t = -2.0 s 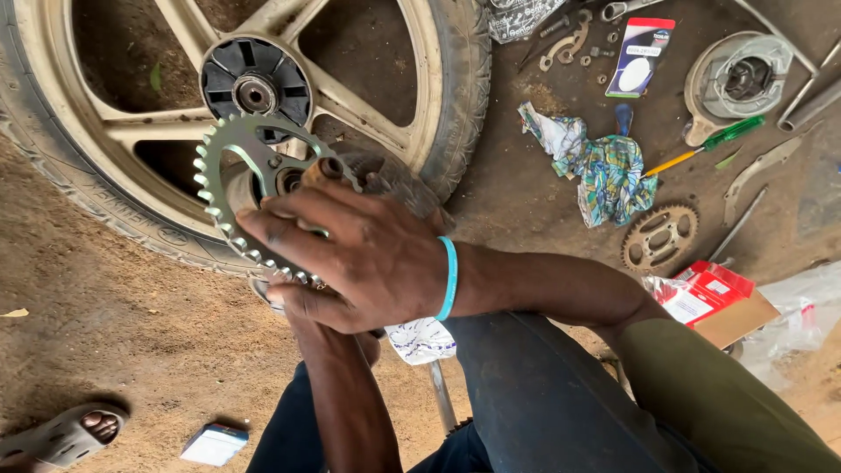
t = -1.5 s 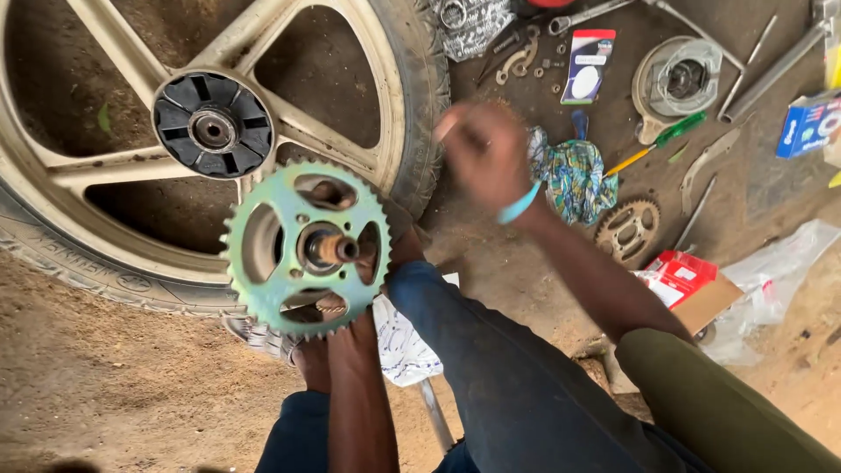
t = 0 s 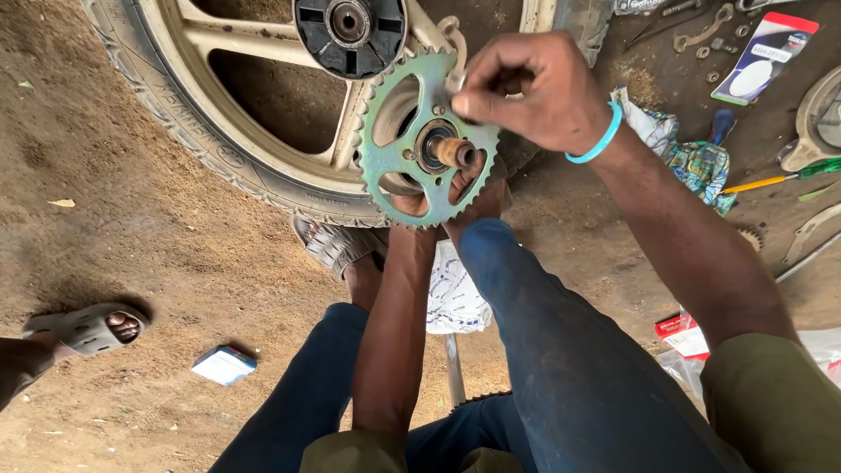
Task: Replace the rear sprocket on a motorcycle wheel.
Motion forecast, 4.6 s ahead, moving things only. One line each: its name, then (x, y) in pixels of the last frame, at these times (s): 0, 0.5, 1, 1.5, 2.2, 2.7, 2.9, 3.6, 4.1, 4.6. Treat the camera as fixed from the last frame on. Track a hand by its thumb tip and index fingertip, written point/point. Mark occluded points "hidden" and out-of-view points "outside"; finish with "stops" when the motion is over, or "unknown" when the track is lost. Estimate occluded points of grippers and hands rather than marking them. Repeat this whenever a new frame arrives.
green toothed sprocket with metal hub carrier: (427, 139) (435, 136) (429, 141) (425, 131) (424, 125) (421, 121) (421, 121) (421, 118) stops
curved metal lock plate: (455, 50) (469, 26) (429, 139) (420, 126) (413, 117) (416, 126) (417, 131) (418, 135) (428, 124) hidden
left hand: (386, 160)/(431, 133) (380, 190)/(422, 164) (376, 172)/(427, 136) (387, 145)/(440, 105) (386, 131)/(434, 97) (357, 161)/(404, 127) (348, 175)/(393, 142) (316, 234)/(354, 204) (300, 253)/(337, 223) (334, 178)/(378, 148)
right hand: (464, 109)/(474, 96) (483, 43)/(496, 61) (465, 117)/(455, 101) (456, 106)/(456, 97) (459, 105)/(463, 87) (428, 157)/(430, 104) (425, 161)/(430, 110) (425, 153)/(425, 119) (436, 152)/(434, 98) (444, 138)/(464, 88)

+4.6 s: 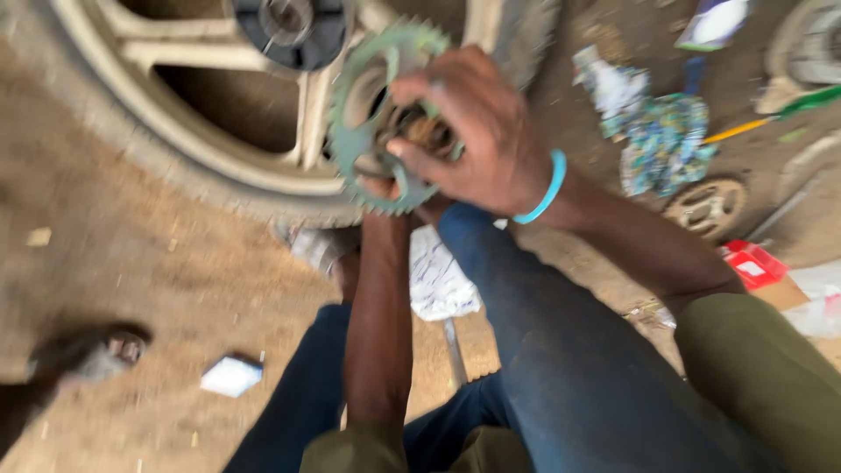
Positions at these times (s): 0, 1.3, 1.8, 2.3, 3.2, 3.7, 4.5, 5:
green toothed sprocket with metal hub carrier: (388, 118) (419, 118) (445, 114) (453, 114) (455, 113) (461, 112) stops
curved metal lock plate: hidden (420, 109) (458, 110) (464, 112) (467, 111) hidden hidden hidden
small steel nut: hidden (451, 93) (453, 94) (461, 96) (463, 95) (474, 92) (472, 95) hidden
left hand: (300, 191)/(342, 155) (398, 110)/(423, 77) (406, 122)/(431, 106) (413, 128)/(431, 109) (414, 131)/(428, 110) (421, 129)/(432, 115) (417, 120)/(426, 101) (412, 124)/(433, 111)
right hand: (396, 141)/(407, 89) (459, 101)/(453, 78) (461, 101)/(457, 78) (477, 104)/(470, 84) (454, 114)/(476, 91) (478, 104)/(488, 101) (486, 108)/(487, 102) (465, 97)/(492, 106)

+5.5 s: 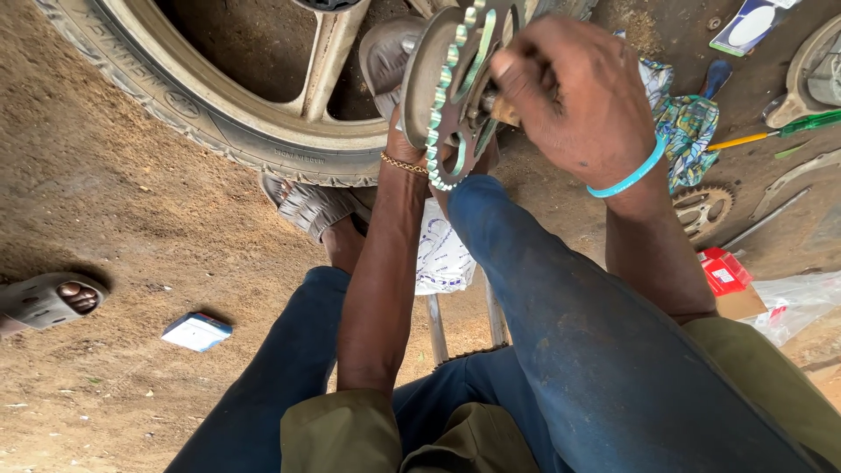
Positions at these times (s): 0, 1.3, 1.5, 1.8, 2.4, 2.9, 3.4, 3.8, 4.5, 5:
green toothed sprocket with metal hub carrier: (464, 87) (427, 77) (414, 66) (388, 63) (405, 61) (429, 34) (391, 23) (406, 25) (423, 39) (418, 57)
curved metal lock plate: hidden (421, 65) (400, 52) (372, 43) (417, 38) hidden hidden hidden hidden hidden
small steel nut: hidden (445, 43) (428, 33) (397, 26) (441, 17) hidden hidden hidden hidden hidden
small steel nut: hidden hidden hidden hidden (429, 70) (460, 49) hidden hidden hidden hidden
left hand: (421, 93)/(435, 80) (443, 100)/(501, 42) (424, 100)/(470, 50) (377, 121)/(407, 89) (364, 132)/(385, 110) (390, 78)/(411, 65) (387, 23)/outside outside (413, 6)/outside (421, 51)/(440, 27)
right hand: (507, 52)/(528, 73) (687, 52)/(690, 43) (694, 58)/(700, 40) (667, 47)/(670, 38) (443, 89)/(444, 63) (461, 69)/(474, 37) (462, 73)/(467, 35) (458, 83)/(463, 36) (462, 74)/(475, 29) (466, 104)/(461, 86)

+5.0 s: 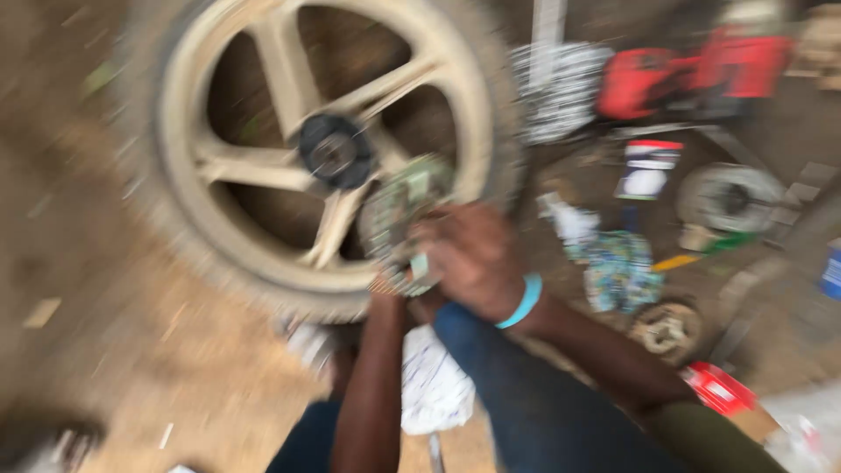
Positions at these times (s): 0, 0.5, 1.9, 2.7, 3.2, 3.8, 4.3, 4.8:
green toothed sprocket with metal hub carrier: (407, 223) (420, 216) (424, 211) (424, 216) (429, 217) (446, 222) (477, 193) (490, 222)
small steel nut: hidden (409, 232) (418, 226) (429, 223) (446, 219) hidden hidden hidden
left hand: (409, 220)/(422, 203) (398, 222)/(412, 206) (401, 227)/(410, 216) (410, 224)/(417, 213) (407, 220)/(402, 196) (420, 228)/(416, 190) (478, 216)/(459, 197) (460, 236)/(425, 170)
right hand: (433, 253)/(427, 243) (416, 238)/(415, 224) (420, 238)/(433, 220) (451, 226)/(437, 212) (474, 233)/(453, 212) (486, 235)/(474, 219) (505, 223)/(503, 196) (541, 231)/(513, 215)

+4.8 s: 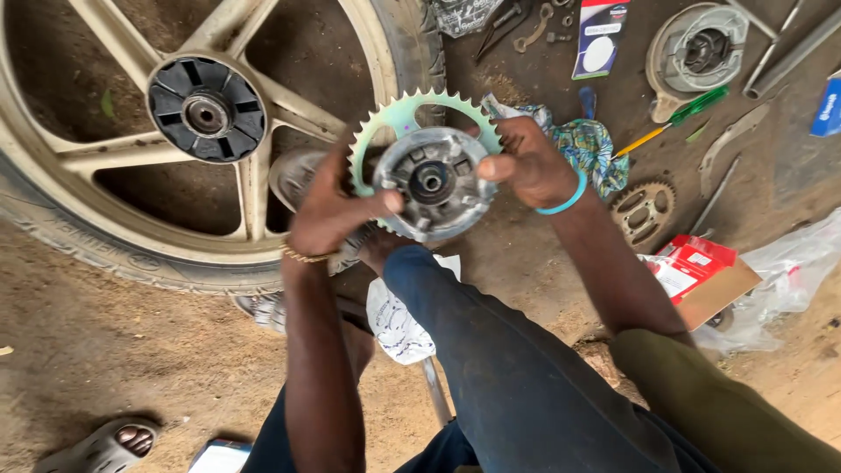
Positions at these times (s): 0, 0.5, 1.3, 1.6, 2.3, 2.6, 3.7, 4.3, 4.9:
green toothed sprocket with metal hub carrier: (428, 168) (404, 142) (400, 134) (403, 132) (407, 133) (404, 132) (410, 135) (408, 136) (414, 132)
left hand: (396, 196)/(339, 120) (386, 177)/(354, 134) (396, 166)/(353, 128) (399, 165)/(344, 125) (405, 171)/(356, 121) (404, 170)/(361, 125) (389, 170)/(344, 130) (394, 167)/(351, 120) (397, 166)/(350, 121)
right hand: (487, 168)/(456, 150) (545, 47)/(546, 36) (435, 166)/(439, 149) (436, 164)/(441, 147) (443, 148)/(444, 117) (442, 143)/(450, 115) (537, 48)/(534, 47) (407, 191)/(425, 164) (402, 186)/(416, 173)

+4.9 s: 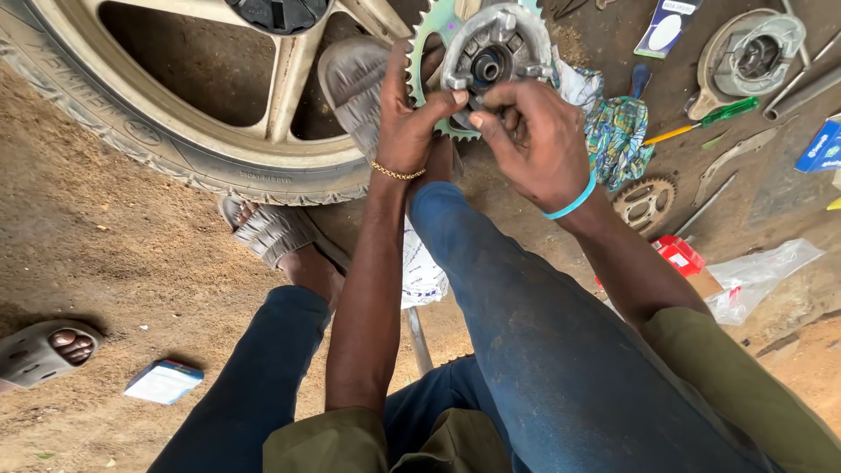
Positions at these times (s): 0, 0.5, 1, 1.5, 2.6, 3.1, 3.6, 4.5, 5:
green toothed sprocket with metal hub carrier: (484, 63) (475, 67) (486, 82) (488, 69) (464, 43) outside (419, 51) (432, 67) (431, 54)
curved metal lock plate: hidden hidden hidden hidden hidden hidden (434, 20) (447, 21) (453, 21)
curved metal lock plate: hidden hidden hidden hidden hidden hidden hidden (452, 88) (426, 73)
left hand: (456, 96)/(410, 32) (457, 101)/(418, 34) (452, 112)/(413, 50) (490, 162)/(489, 88) (460, 122)/(456, 47) (384, 60)/(339, 14) (377, 105)/(387, 85) (410, 101)/(401, 71) (403, 90)/(393, 60)
right hand: (473, 116)/(491, 105) (472, 106)/(491, 79) (521, 69)/(517, 7) (532, 63)/(522, 17) outside/(502, 5) (620, 6)/(623, 5) (604, 15)/(603, 18) (464, 92)/(467, 74) (615, 85)/(617, 66)

